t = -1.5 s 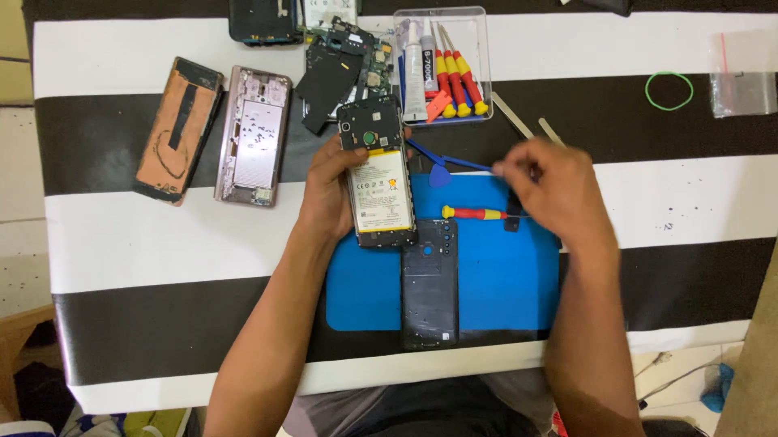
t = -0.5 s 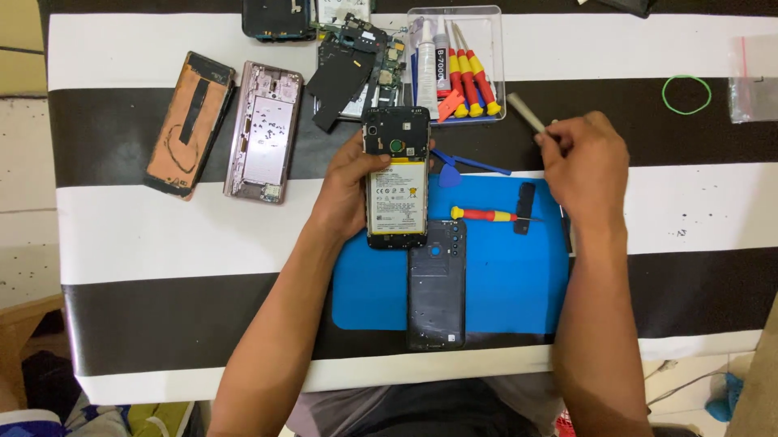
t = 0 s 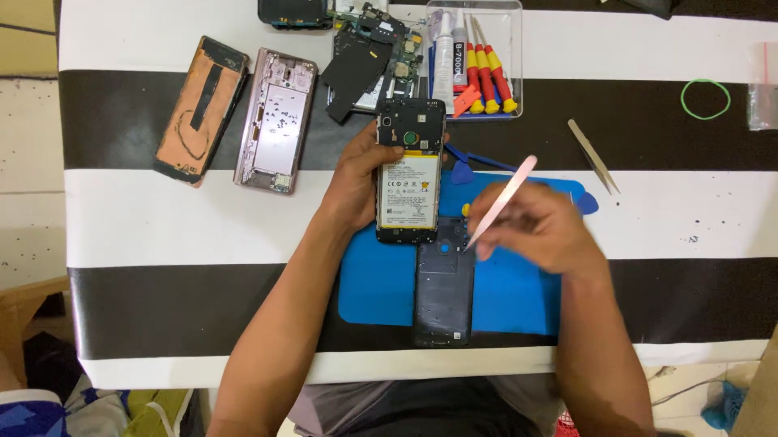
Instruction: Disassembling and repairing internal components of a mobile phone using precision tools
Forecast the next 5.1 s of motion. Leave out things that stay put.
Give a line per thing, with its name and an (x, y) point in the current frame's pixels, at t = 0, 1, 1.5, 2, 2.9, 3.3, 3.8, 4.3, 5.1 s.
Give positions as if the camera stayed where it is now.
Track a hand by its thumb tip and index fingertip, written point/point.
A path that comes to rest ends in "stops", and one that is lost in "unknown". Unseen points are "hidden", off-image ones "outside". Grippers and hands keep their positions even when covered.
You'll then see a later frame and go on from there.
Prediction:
straight metal tweezers: (501, 203) (464, 245) (464, 244) (464, 245) (465, 246) (464, 246) (465, 247) (464, 249) (472, 131)
left hand: (405, 153)/(414, 121) (396, 138)/(399, 108) (392, 144)/(400, 117) (394, 142)/(403, 116) (398, 142)/(406, 116) (399, 142)/(408, 115) (398, 144)/(409, 114) (398, 144)/(409, 114) (394, 174)/(417, 134)
right hand: (485, 242)/(476, 208) (438, 259)/(437, 259) (439, 257)/(438, 256) (439, 256)/(439, 260) (439, 260)/(440, 264) (440, 261)/(442, 263) (440, 262)/(441, 263) (440, 262)/(440, 266) (434, 136)/(433, 138)

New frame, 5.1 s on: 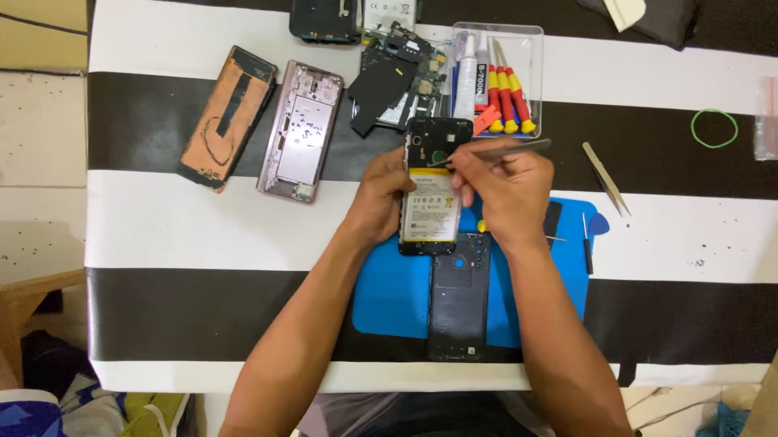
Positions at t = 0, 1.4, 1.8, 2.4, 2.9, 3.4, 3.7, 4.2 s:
opened phone with exposed battery: (433, 187) (441, 190) (448, 191) (451, 193) (461, 192) (461, 193) (465, 192) (470, 193)
straight metal tweezers: (496, 152) (488, 149) (502, 150) (547, 157) (555, 156) (554, 157) (559, 158) (570, 163)
left hand: (413, 189)/(438, 151) (428, 178)/(445, 156) (436, 168)/(451, 143) (429, 170)/(445, 137) (431, 183)/(447, 155) (442, 182)/(448, 162) (447, 181)/(455, 164) (439, 188)/(457, 161)
right hand: (458, 154)/(457, 157) (448, 151)/(448, 156) (459, 152)/(461, 153) (532, 142)/(521, 146) (518, 151)/(521, 150) (514, 153)/(523, 153) (521, 151)/(527, 152) (517, 154)/(534, 152)

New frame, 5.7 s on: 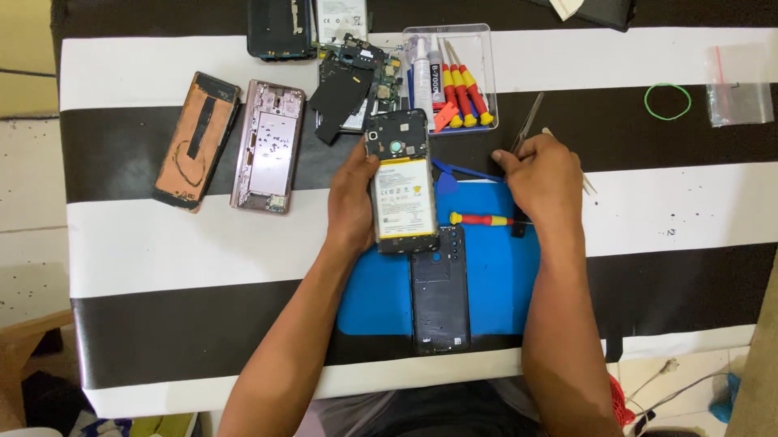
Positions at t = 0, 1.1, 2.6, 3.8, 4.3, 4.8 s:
opened phone with exposed battery: (402, 182) (407, 175) (413, 194) (415, 198) stops
straight metal tweezers: (526, 126) (507, 138) stops
red and yellow precision screwdriver: (489, 220) (525, 193) (441, 129) (411, 151) stops
left hand: (378, 161)/(378, 133) (394, 174)/(378, 125) (403, 180)/(396, 135) (407, 172)/(404, 135) (409, 173)/(406, 136) (405, 179)/(404, 143)
right hand: (500, 155)/(520, 156) (522, 193)/(533, 171) (439, 137)/(497, 93) (398, 163)/(426, 128) (393, 162)/(416, 120) (393, 165)/(425, 133)

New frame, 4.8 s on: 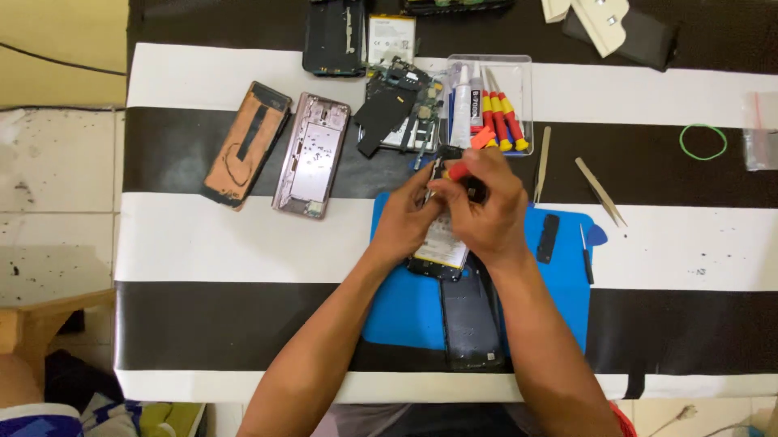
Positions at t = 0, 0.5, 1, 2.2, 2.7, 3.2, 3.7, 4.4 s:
opened phone with exposed battery: (446, 218) (442, 222) (447, 223) (446, 233) (438, 209) (434, 202) (431, 200) (438, 199)
straight metal tweezers: (542, 164) (542, 164) (542, 164) (542, 164) (542, 164) (542, 164) (542, 164) (559, 166)
red and yellow precision screwdriver: (457, 171) (449, 175) (450, 176) (449, 184) (577, 198) (529, 288) stops
left hand: (440, 196)/(441, 162) (445, 196)/(446, 160) (443, 192)/(451, 183) (445, 191)/(455, 182) (422, 185)/(424, 157) (427, 193)/(423, 151) (422, 192)/(417, 150) (429, 191)/(423, 146)
right hand: (436, 182)/(471, 155) (434, 183)/(452, 150) (430, 179)/(438, 153) (428, 183)/(442, 167) (533, 198)/(635, 165) (540, 288)/(580, 259) (548, 226)/(561, 214) (556, 179)/(561, 175)

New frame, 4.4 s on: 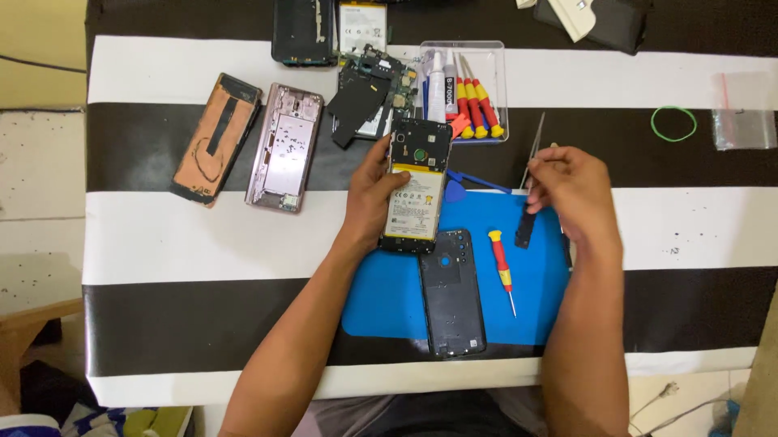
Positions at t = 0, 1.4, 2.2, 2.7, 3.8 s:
opened phone with exposed battery: (415, 187) (416, 186) (416, 187) (421, 192) (423, 203)
straight metal tweezers: (534, 151) (488, 310) (487, 310) (536, 266) (481, 170)
left hand: (405, 179)/(397, 134) (410, 176)/(401, 135) (410, 176)/(399, 135) (414, 185)/(410, 139) (423, 176)/(431, 156)
right hand: (531, 163)/(536, 160) (460, 304)/(470, 299) (460, 304)/(468, 297) (495, 255)/(507, 258) (453, 165)/(465, 166)

